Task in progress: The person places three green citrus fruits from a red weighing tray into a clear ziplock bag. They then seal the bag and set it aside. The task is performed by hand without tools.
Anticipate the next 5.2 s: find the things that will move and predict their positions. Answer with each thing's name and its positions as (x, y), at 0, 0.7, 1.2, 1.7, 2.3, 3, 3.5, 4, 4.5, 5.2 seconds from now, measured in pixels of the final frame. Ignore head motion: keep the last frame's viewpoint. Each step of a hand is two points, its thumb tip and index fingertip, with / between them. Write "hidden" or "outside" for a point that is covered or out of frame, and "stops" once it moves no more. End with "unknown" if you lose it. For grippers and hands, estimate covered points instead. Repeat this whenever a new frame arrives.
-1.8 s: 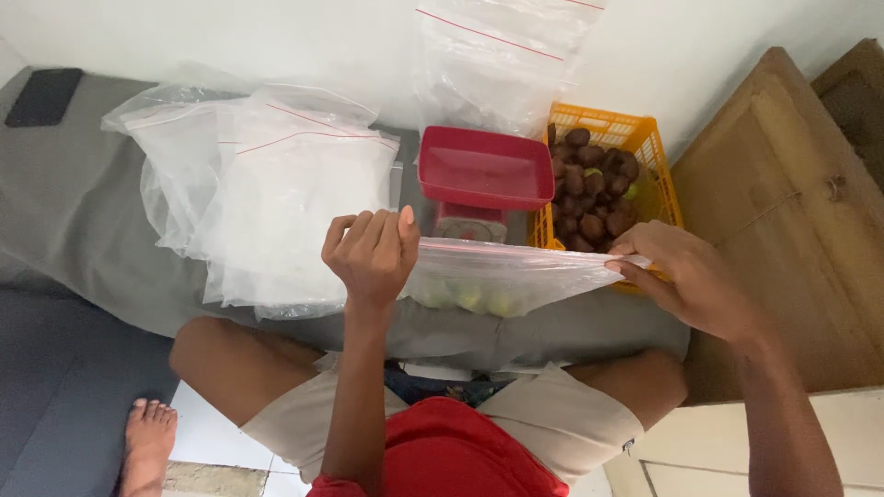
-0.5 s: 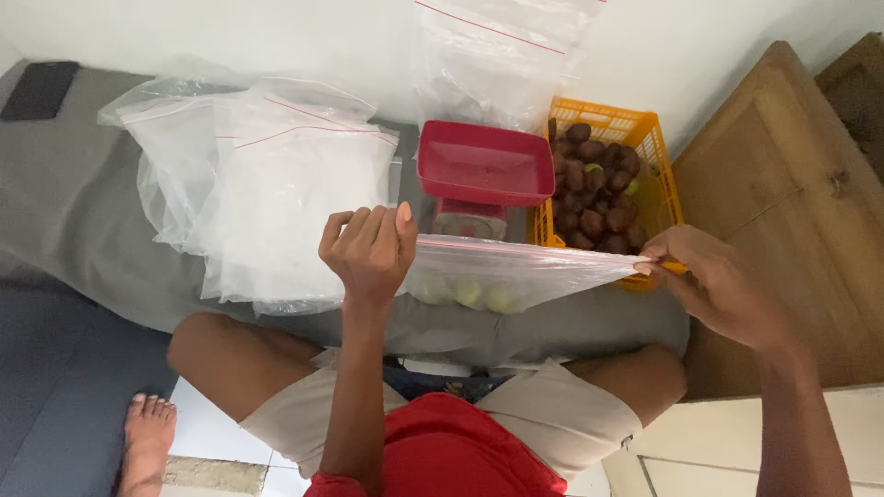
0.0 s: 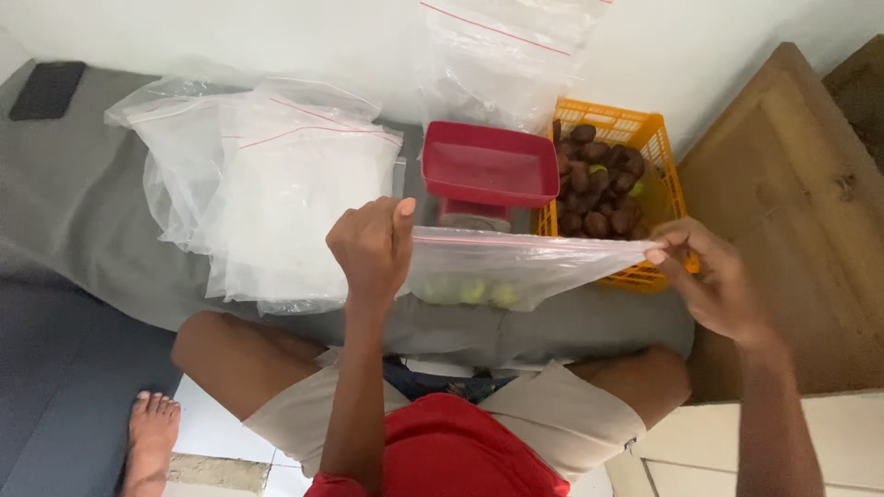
clear ziplock bag with three green citrus fruits: (506, 269) (504, 251) (514, 267) (519, 278) stops
left hand: (402, 202)/(391, 236) (413, 216)/(417, 224) (430, 223)/(427, 230) (446, 226)/(443, 231) (433, 221)/(432, 248) (442, 238)/(444, 257) (447, 235)/(442, 260) (450, 230)/(441, 260) (452, 222)/(458, 234) (436, 231)/(434, 253)
right hand: (654, 255)/(652, 253) (655, 200)/(653, 202) (467, 238)/(462, 197) (453, 237)/(464, 233) (448, 228)/(440, 234) (465, 242)/(444, 236) (460, 246)/(466, 251) (470, 237)/(446, 230) (472, 235)/(473, 243) (462, 241)/(474, 255)

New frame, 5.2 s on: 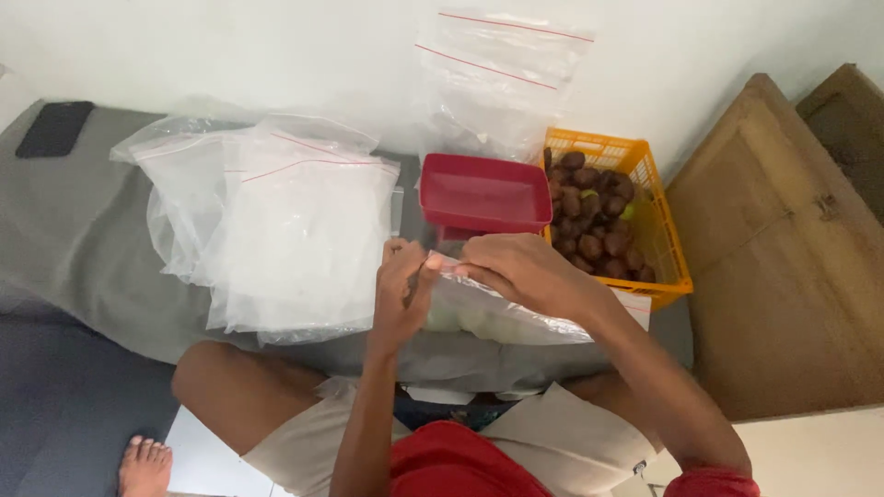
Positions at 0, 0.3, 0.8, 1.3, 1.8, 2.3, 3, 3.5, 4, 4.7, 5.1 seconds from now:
clear ziplock bag with three green citrus fruits: (514, 306) (508, 306) (513, 307) (511, 306) (511, 302) (511, 315) (499, 325) (494, 324) (510, 320) (498, 322) (509, 313)
left hand: (438, 259)/(436, 280) (447, 255)/(439, 279) (451, 250)/(457, 260) (445, 249)/(428, 275) (447, 264)/(455, 239) (449, 279)/(453, 273) (443, 295)/(444, 299) (438, 303)/(434, 307) (520, 314)/(478, 272) (501, 294)/(462, 277) (549, 294)/(486, 254)
right hand: (463, 268)/(475, 281) (468, 262)/(469, 272) (464, 251)/(484, 260) (470, 258)/(478, 269) (488, 259)/(490, 268) (482, 270)/(489, 280) (489, 294)/(491, 296) (501, 302)/(511, 307) (500, 279)/(515, 289) (497, 289)/(507, 292) (508, 294)/(507, 257)

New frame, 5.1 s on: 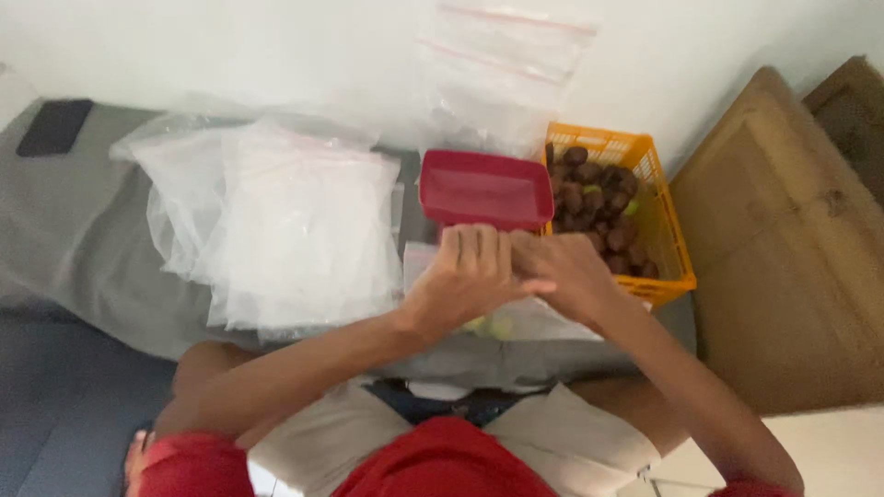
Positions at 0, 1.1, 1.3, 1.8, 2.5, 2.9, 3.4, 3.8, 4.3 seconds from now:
clear ziplock bag with three green citrus fruits: (508, 312) (501, 316) (496, 319) (487, 316) (487, 309) (504, 310) (513, 318) (511, 324) (506, 312)
left hand: (549, 293)/(485, 253) (501, 275)/(464, 267) (490, 277)/(451, 274) (483, 275)/(446, 272) (496, 287)/(451, 244) (539, 297)/(506, 243) (512, 337)/(496, 317) (489, 315)/(487, 317) (496, 298)/(494, 286)
right hand: (507, 293)/(507, 255) (501, 290)/(520, 294) (502, 298)/(522, 299) (511, 299)/(533, 304) (528, 290)/(546, 294) (531, 270)/(544, 280) (527, 327)/(539, 327) (538, 331)/(554, 335) (576, 308)/(610, 320)

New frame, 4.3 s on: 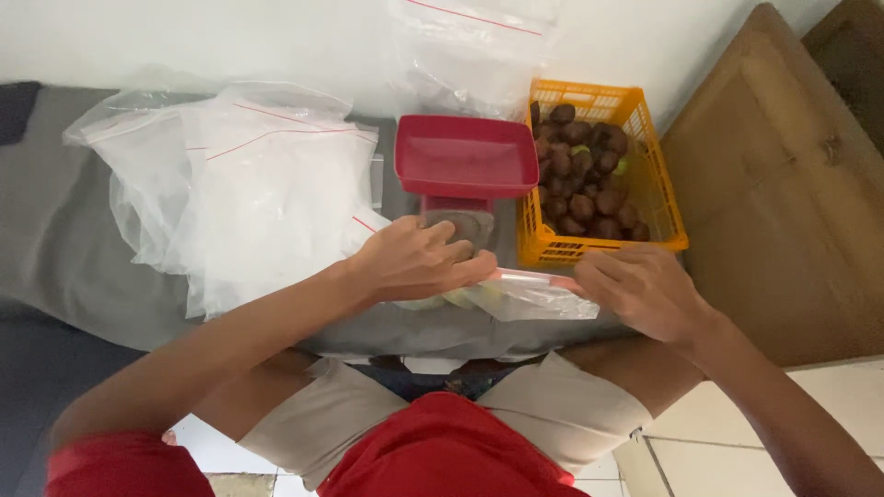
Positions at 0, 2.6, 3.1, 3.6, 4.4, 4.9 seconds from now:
clear ziplock bag with three green citrus fruits: (490, 287) hidden hidden outside (474, 26) (475, 50)

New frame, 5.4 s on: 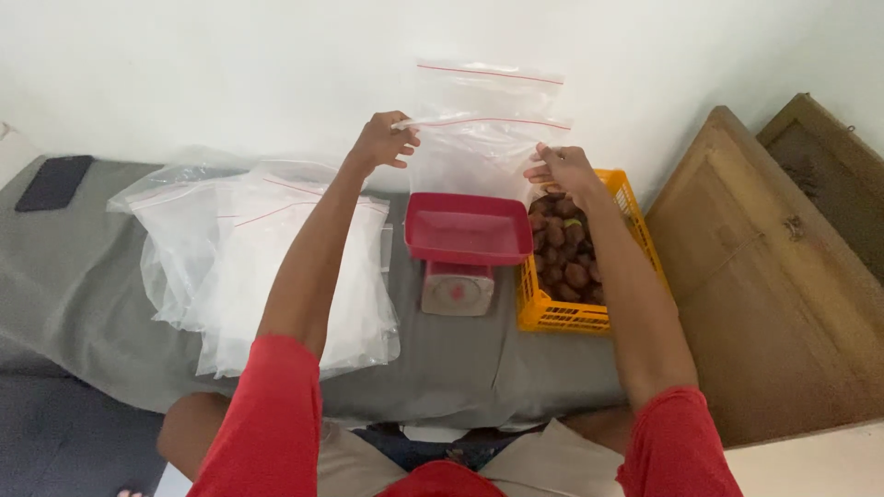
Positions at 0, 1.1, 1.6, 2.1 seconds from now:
left hand: (415, 132)/(416, 130) (366, 263)/(375, 254) (401, 301)/(407, 293) (503, 337)/(514, 328)
right hand: (538, 143)/(531, 158) (620, 265)/(625, 264) (587, 277)/(606, 267) (590, 275)/(605, 264)

